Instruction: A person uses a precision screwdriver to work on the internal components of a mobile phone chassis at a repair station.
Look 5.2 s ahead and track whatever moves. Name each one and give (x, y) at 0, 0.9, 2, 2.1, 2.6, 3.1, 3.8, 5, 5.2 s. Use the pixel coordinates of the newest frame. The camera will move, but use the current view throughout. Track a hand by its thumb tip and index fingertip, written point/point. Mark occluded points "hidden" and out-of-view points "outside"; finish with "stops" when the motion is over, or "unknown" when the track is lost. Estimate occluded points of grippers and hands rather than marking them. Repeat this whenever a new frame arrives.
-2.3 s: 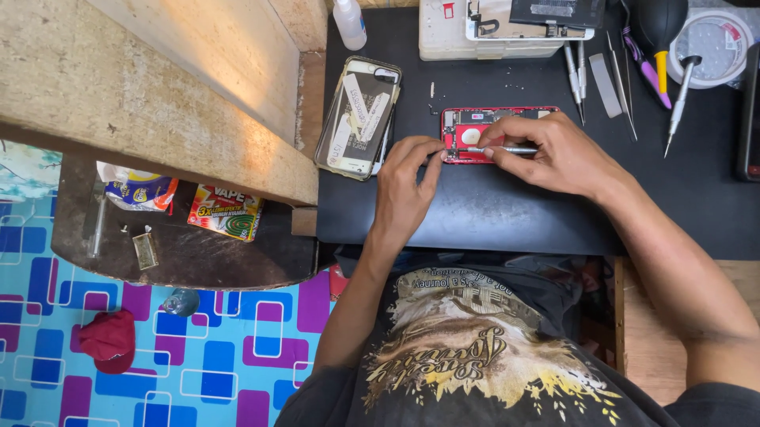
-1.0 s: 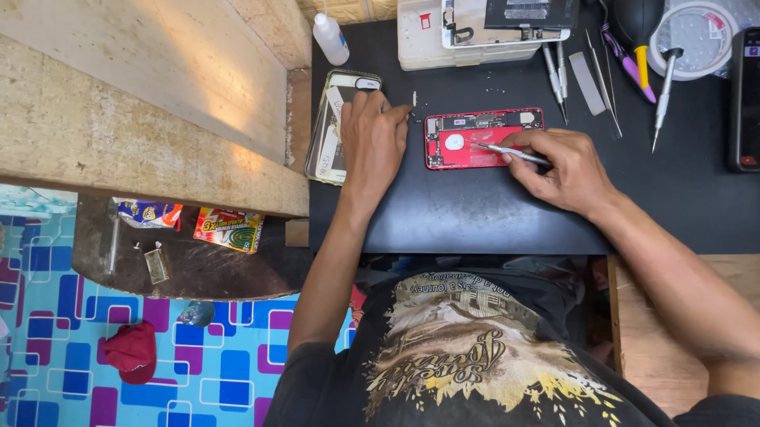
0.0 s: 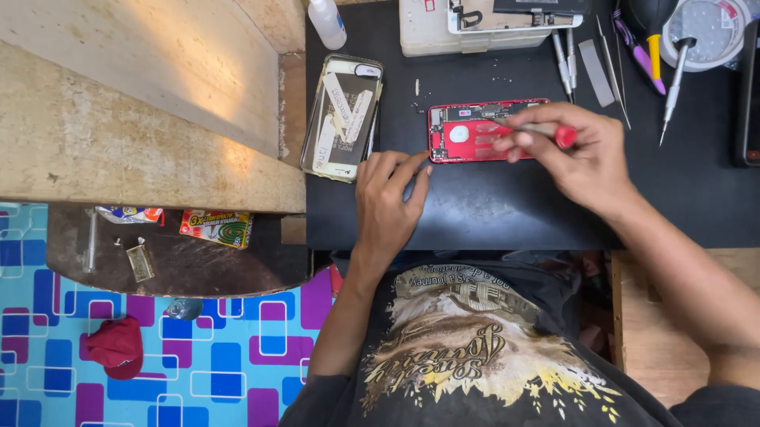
red-capped precision screwdriver: (537, 129) (458, 130) (453, 136) (453, 136) (452, 137) (458, 134) (454, 136) stops
right hand: (515, 142)/(510, 123) (440, 139)/(463, 101) (437, 145)/(453, 109) (438, 145)/(452, 108) (442, 145)/(454, 107) (448, 143)/(463, 104) (445, 144)/(458, 106) (445, 148)/(451, 109) (444, 147)/(452, 106)

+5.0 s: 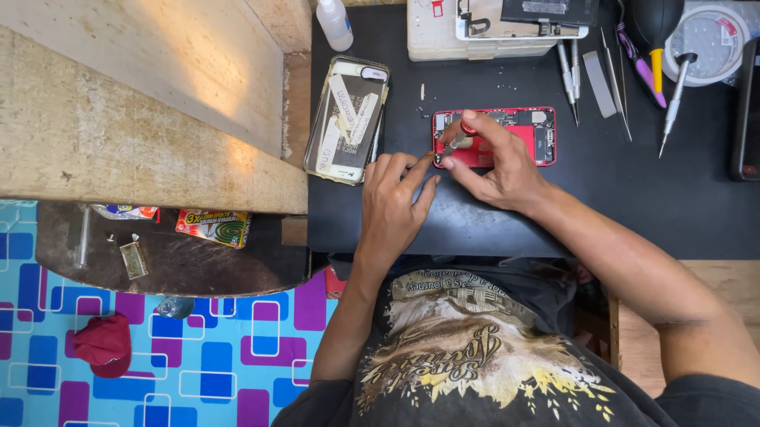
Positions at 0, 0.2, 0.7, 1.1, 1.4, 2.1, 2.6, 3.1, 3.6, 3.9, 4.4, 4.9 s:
red-capped precision screwdriver: (457, 140) (458, 140) (463, 133) (465, 133) (469, 131) (484, 116) (470, 120) (475, 119) (482, 117) (492, 105) stops
left hand: (436, 176)/(432, 158) (437, 176)/(433, 157) (438, 177)/(433, 154) (424, 158)/(429, 136) (424, 146)/(430, 129) (444, 161)/(440, 151) (441, 166)/(436, 153) (440, 167)/(436, 152) (441, 155)/(437, 154) (412, 137)/(413, 134) (402, 129)/(403, 136) (404, 122)/(410, 102)
right hand: (452, 153)/(460, 114) (450, 151)/(461, 111) (452, 151)/(467, 105) (452, 150)/(472, 97) (456, 152)/(474, 100) (462, 138)/(511, 75) (457, 141)/(493, 79) (459, 139)/(501, 77) (456, 140)/(507, 79) (465, 126)/(522, 65) stops

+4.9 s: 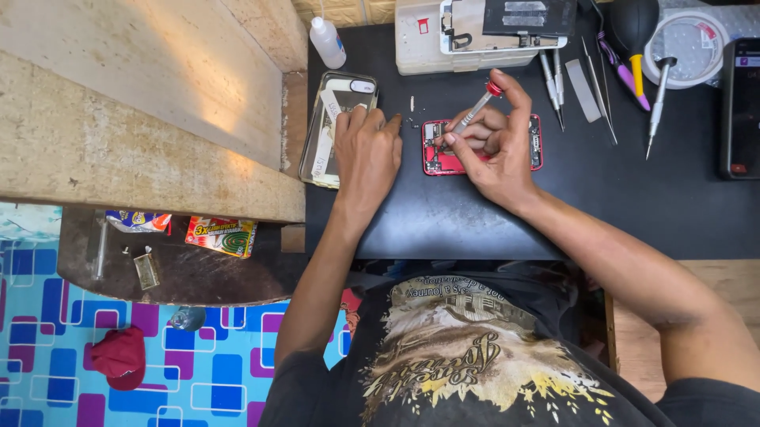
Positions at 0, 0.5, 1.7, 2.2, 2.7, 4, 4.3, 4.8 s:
red-capped precision screwdriver: (470, 115) (465, 120) (439, 138) (440, 139) (442, 139) (467, 115) stops
left hand: (393, 133)/(398, 115) (405, 151)/(407, 131) (399, 148)/(393, 133) (407, 147)/(405, 136) (412, 152)/(414, 144) (422, 161)/(425, 153) (426, 159)/(426, 158) (401, 145)/(401, 145)
right hand: (447, 136)/(493, 77) (448, 138)/(481, 87) (430, 156)/(435, 115) (438, 152)/(440, 112) (443, 151)/(450, 106) (446, 133)/(492, 75) (444, 135)/(491, 76) (448, 133)/(496, 73)

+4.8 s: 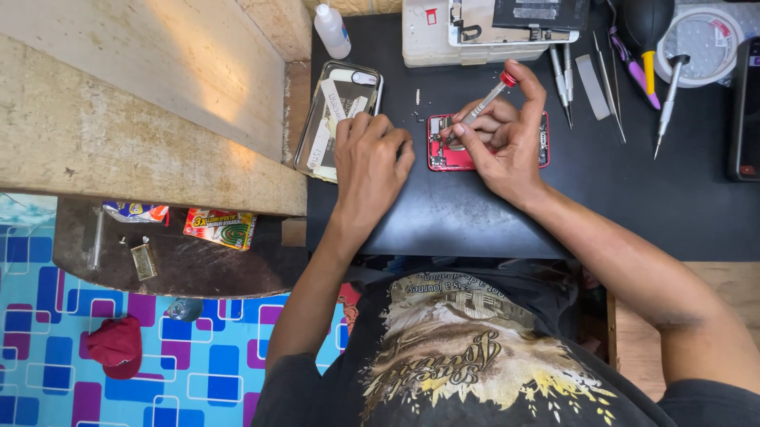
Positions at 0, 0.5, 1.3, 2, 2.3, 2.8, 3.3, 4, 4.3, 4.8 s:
red-capped precision screwdriver: (480, 108) (479, 107) (479, 108) (478, 108) (478, 108) (484, 107) (525, 75) (621, 66) (593, 78) (582, 77)
left hand: (405, 139)/(405, 140) (400, 123)/(403, 117) (389, 127)/(401, 112) (388, 128)/(404, 111) (391, 129)/(402, 116) (385, 126)/(400, 110) (413, 120)/(414, 117) (419, 125)/(419, 122) stops
right hand: (454, 128)/(506, 67) (453, 128)/(505, 68) (453, 128)/(505, 69) (452, 128)/(504, 69) (453, 129)/(503, 68) (458, 124)/(513, 67) (520, 69)/(579, 16) (602, 83)/(629, 27) (572, 93)/(598, 67) (568, 93)/(584, 70)

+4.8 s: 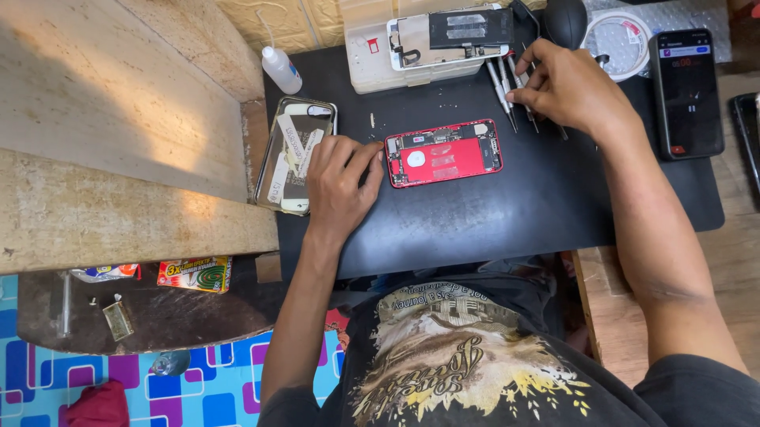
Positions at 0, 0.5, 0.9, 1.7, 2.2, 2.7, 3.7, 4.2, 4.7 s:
right hand: (511, 101)/(521, 79) (521, 92)/(530, 79) (547, 104)/(542, 100) (435, 175)/(436, 168) (412, 166)/(416, 168) (402, 162)/(401, 172) (402, 162)/(401, 173) (417, 166)/(416, 170) (416, 156)/(421, 156)

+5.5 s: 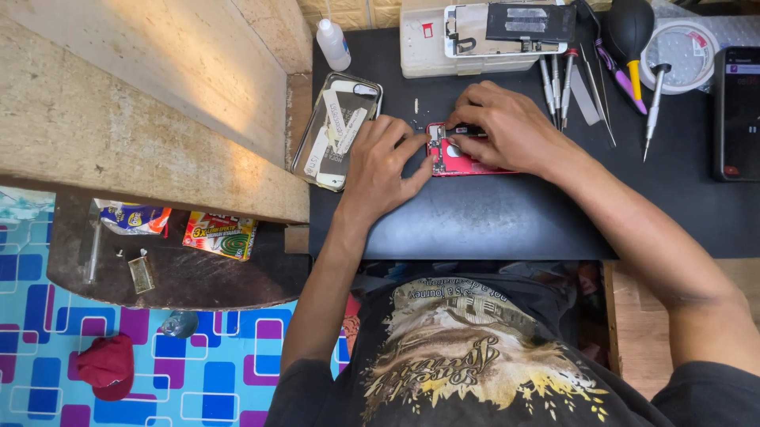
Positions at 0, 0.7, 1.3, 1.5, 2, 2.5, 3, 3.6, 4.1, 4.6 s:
left hand: (435, 151)/(428, 142) (430, 155)/(429, 141) (424, 153)/(428, 140) (423, 152)/(427, 139) (419, 150)/(427, 139) (414, 150)/(424, 140) (410, 147)/(424, 137) (411, 146)/(424, 134) (412, 146)/(425, 137) (425, 146)/(422, 146)
right hand: (454, 142)/(457, 128) (451, 178)/(451, 140) (448, 147)/(449, 141) (450, 142)/(452, 139) (449, 139)/(448, 140) (447, 144)/(436, 142) (448, 137)/(436, 140) (455, 137)/(451, 136) (457, 138)/(455, 137) (610, 87)/(612, 73)

